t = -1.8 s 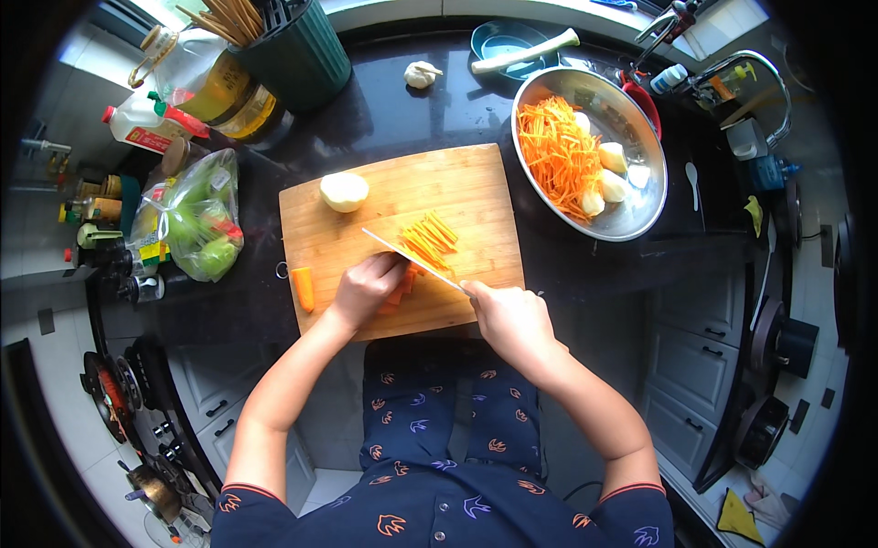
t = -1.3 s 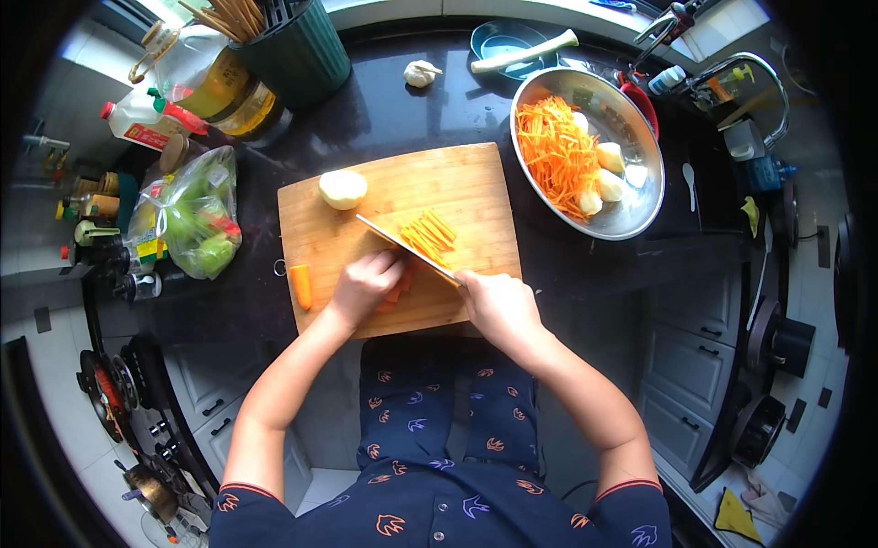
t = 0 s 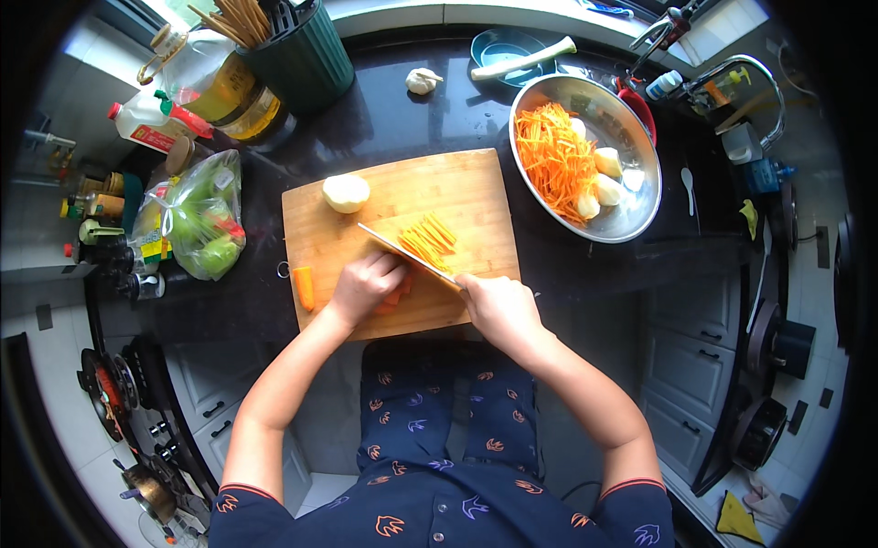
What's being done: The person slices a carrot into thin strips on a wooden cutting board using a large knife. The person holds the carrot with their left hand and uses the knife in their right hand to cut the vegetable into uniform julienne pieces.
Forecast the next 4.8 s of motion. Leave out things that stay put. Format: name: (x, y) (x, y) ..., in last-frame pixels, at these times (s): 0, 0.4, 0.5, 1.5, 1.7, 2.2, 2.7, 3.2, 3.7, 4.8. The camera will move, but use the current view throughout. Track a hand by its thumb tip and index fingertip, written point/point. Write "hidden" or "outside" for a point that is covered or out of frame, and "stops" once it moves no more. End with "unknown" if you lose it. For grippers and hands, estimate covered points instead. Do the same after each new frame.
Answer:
large kitchen knife with wooden handle: (410, 256) (415, 255) (417, 254) (407, 257) (408, 268) (419, 279) stops
left hand: (401, 274)/(402, 271) (401, 275)/(404, 269) (400, 274)/(403, 270) (392, 285)/(399, 276) stops
right hand: (467, 292)/(464, 284) (466, 294)/(466, 289) (468, 294)/(468, 288) (463, 296)/(463, 289) (468, 306)/(460, 293) (484, 318)/(474, 304) (482, 312)/(469, 295) stops

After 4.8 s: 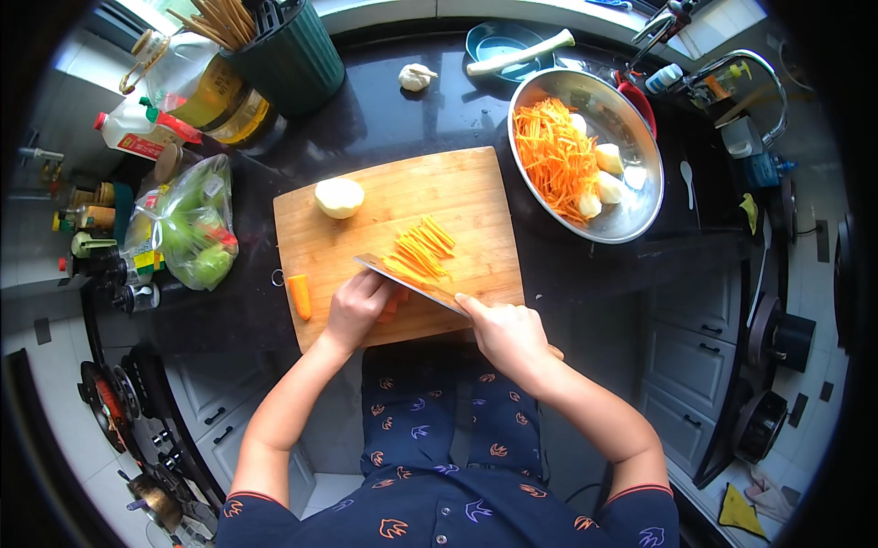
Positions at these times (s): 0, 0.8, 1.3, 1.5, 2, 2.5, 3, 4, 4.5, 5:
left hand: (389, 294)/(396, 287) (381, 283)/(384, 273) (384, 283)/(386, 271) (383, 284)/(384, 273) (390, 298)/(396, 285) (388, 299)/(393, 290) (384, 296)/(392, 285) (385, 299)/(393, 283) (391, 296)/(396, 286) (384, 300)/(388, 291)
right hand: (481, 319)/(466, 298) (480, 312)/(468, 298) (480, 314)/(472, 307) (469, 310)/(465, 307) (464, 312)/(459, 301) (470, 314)/(459, 301) (482, 319)/(477, 313) (482, 323)/(470, 309) (472, 316)/(463, 303) (475, 325)/(459, 302)

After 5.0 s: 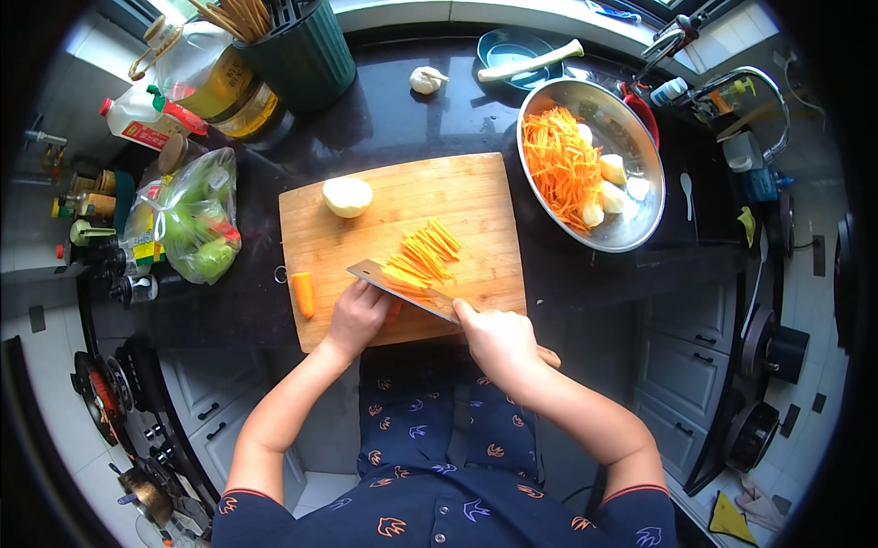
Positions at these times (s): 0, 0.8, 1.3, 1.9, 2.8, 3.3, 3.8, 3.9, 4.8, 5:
right hand: (476, 328)/(461, 305) (462, 312)/(460, 306) (473, 320)/(460, 306) (468, 316)/(464, 311) (479, 327)/(469, 312) (464, 322)/(454, 307) (475, 323)/(466, 308) stops

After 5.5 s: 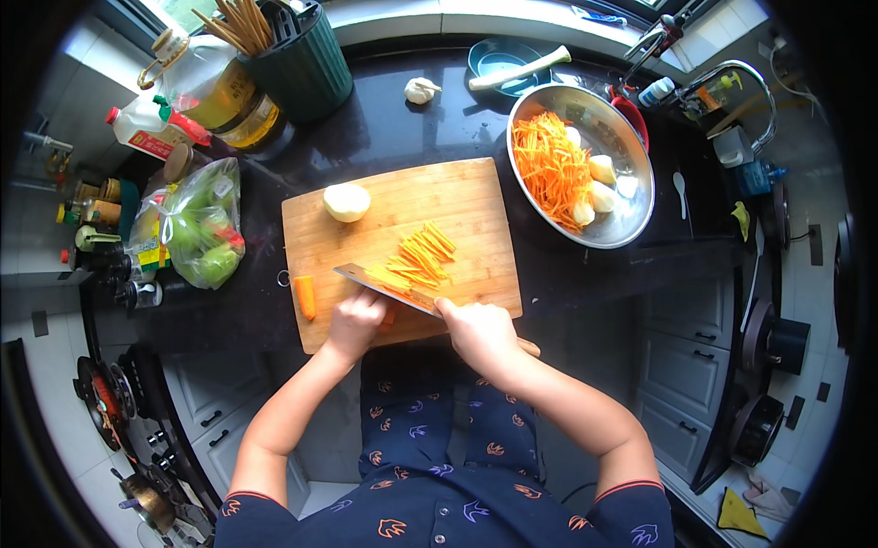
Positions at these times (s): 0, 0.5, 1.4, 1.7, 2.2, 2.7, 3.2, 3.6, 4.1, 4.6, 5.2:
right hand: (456, 321)/(444, 306) (470, 325)/(461, 314) (455, 315)/(445, 304) (462, 323)/(451, 311) stops

